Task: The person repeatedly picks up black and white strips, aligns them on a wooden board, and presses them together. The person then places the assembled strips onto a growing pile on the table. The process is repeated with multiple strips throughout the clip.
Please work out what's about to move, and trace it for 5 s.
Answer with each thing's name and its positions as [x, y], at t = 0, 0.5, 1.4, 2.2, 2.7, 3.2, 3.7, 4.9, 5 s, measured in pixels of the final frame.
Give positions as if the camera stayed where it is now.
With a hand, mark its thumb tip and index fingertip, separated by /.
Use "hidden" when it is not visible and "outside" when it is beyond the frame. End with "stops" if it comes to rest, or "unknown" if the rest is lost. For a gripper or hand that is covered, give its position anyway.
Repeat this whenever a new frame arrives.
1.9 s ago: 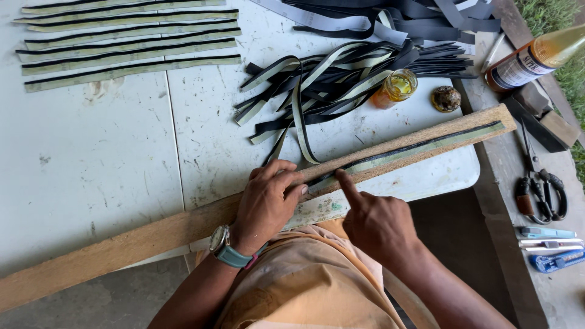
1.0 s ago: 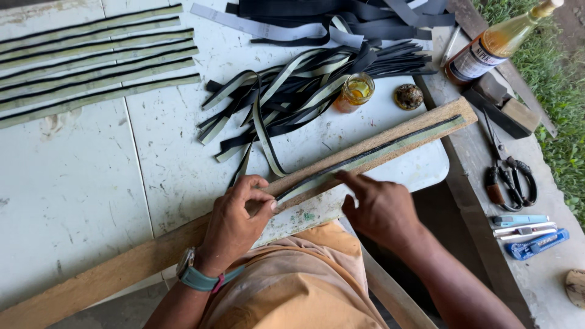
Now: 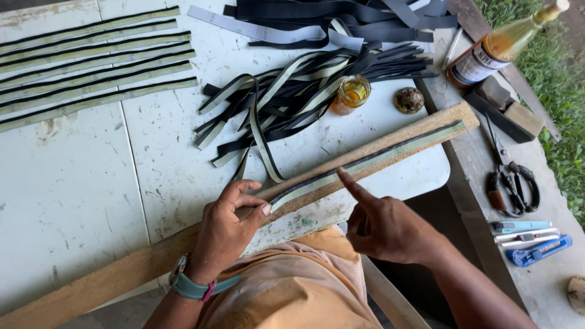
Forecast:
black and pale green strip: [366, 162] [366, 167] [298, 165] [71, 124] [60, 125] [56, 125] [73, 123] [101, 119] [101, 119]
black and pale green strip: [255, 128] [255, 128] [255, 128] [255, 128] [255, 128] [255, 128] [255, 128] [361, 151] [371, 151]
left hand: [268, 207]/[257, 185] [264, 207]/[253, 190] [185, 185]/[175, 161] outside outside outside outside [353, 156]/[354, 144] [356, 154]/[357, 144]
right hand: [356, 234]/[346, 162] [367, 214]/[350, 167] [309, 173]/[270, 123] [188, 105]/[148, 69] [165, 115]/[145, 58] [167, 109]/[151, 57] [185, 94]/[170, 58] [370, 202]/[403, 121] [371, 196]/[413, 132]

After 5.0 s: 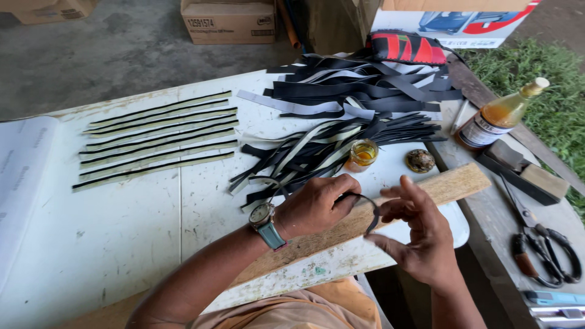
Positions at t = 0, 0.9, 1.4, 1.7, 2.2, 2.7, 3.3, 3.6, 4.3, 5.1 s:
black and pale green strip: [358, 196] [397, 194] [376, 204] [367, 208] [359, 209] [353, 206] [365, 209] [362, 213] [366, 208] [361, 209]
left hand: [356, 200]/[356, 190] [301, 238]/[302, 228] [293, 239]/[291, 234] [294, 244]/[285, 243] [280, 258]/[279, 250] [280, 252]/[279, 247] [277, 254]/[277, 250] [274, 254]/[276, 251] [274, 257]/[277, 252] [278, 252]/[277, 240]
right hand: [371, 241]/[406, 180] [510, 146]/[527, 129] [478, 165]/[499, 141] [439, 162]/[432, 137] [374, 152]/[352, 151] [423, 178]/[408, 160] [471, 203]/[464, 165] [460, 211]/[452, 168] [413, 234]/[402, 193] [382, 157]/[354, 153]

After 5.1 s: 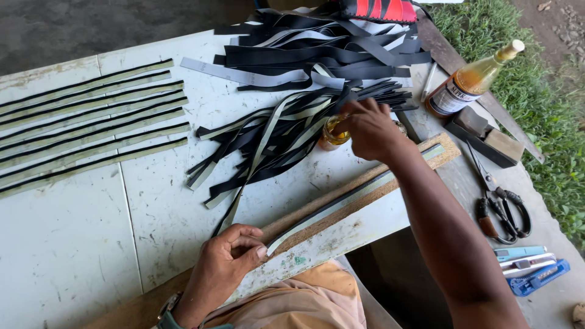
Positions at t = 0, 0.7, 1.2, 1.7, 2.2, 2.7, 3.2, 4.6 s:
left hand: [265, 249]/[261, 235] [265, 241]/[258, 223] [265, 240]/[256, 221] [268, 235]/[257, 216] [257, 226]/[252, 215] [267, 240]/[259, 224] [265, 241]/[257, 226] [268, 244]/[267, 233]
right hand: [364, 139]/[333, 134] [399, 232]/[391, 172] [361, 258]/[355, 188] [318, 276]/[306, 210] [290, 289]/[277, 242] [333, 236]/[329, 203] [355, 147]/[352, 135] [317, 266]/[302, 227]

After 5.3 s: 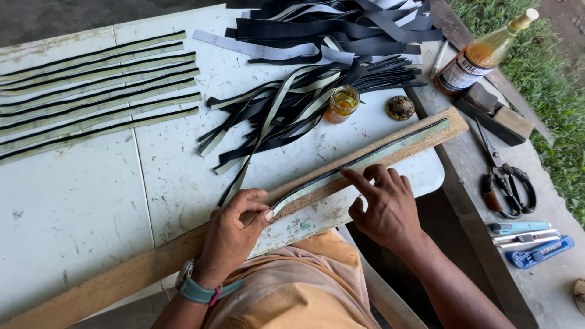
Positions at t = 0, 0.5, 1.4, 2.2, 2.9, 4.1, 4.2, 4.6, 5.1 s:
black and pale green strip: [358, 163] [358, 164] [242, 154] [77, 148] [89, 140] stops
black and pale green strip: [273, 110] [273, 110] [273, 110] [273, 110] [273, 110] [273, 110] [284, 98] [301, 73] [330, 77]
left hand: [270, 213]/[264, 192] [267, 212]/[260, 194] [140, 177]/[126, 153] outside outside [257, 84]/[257, 87] [286, 79]/[279, 82] [305, 61]/[298, 62] [292, 90]/[291, 91]
right hand: [360, 202]/[343, 169] [374, 190]/[361, 162] [288, 157]/[247, 107] [191, 120]/[164, 94] [175, 140]/[137, 102] [360, 156]/[367, 118] [364, 158]/[373, 118] [375, 108]/[405, 55] [362, 76]/[347, 34]

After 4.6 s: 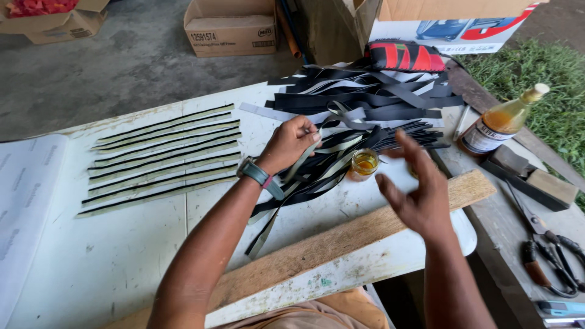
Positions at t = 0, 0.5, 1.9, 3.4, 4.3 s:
black and pale green strip: [309, 149] [329, 154] [344, 171] [321, 243] [329, 229]
black and pale green strip: hidden hidden [363, 156] [373, 150] [393, 135]
left hand: [320, 134]/[314, 135] [296, 165]/[298, 165] [257, 200]/[265, 192] [287, 234]/[292, 232] [288, 274]/[311, 238]
right hand: [378, 178]/[401, 133] [359, 152]/[345, 118] [470, 157]/[450, 127] [381, 174]/[395, 115] [358, 235]/[344, 179]

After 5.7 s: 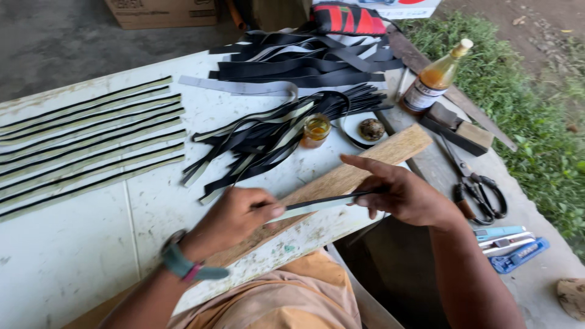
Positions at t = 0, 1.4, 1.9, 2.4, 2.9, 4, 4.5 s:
black and pale green strip: [324, 203] [336, 183] [330, 189] stops
left hand: [283, 211]/[278, 217] [252, 226]/[249, 223] [251, 229]/[247, 223] [250, 229]/[247, 222] [246, 230]/[243, 221] stops
right hand: [359, 204]/[345, 159] [437, 119]/[449, 95] [336, 130]/[310, 127] [347, 140]/[319, 134] [429, 169]/[421, 135] [393, 193]/[383, 147] [374, 209]/[364, 172]

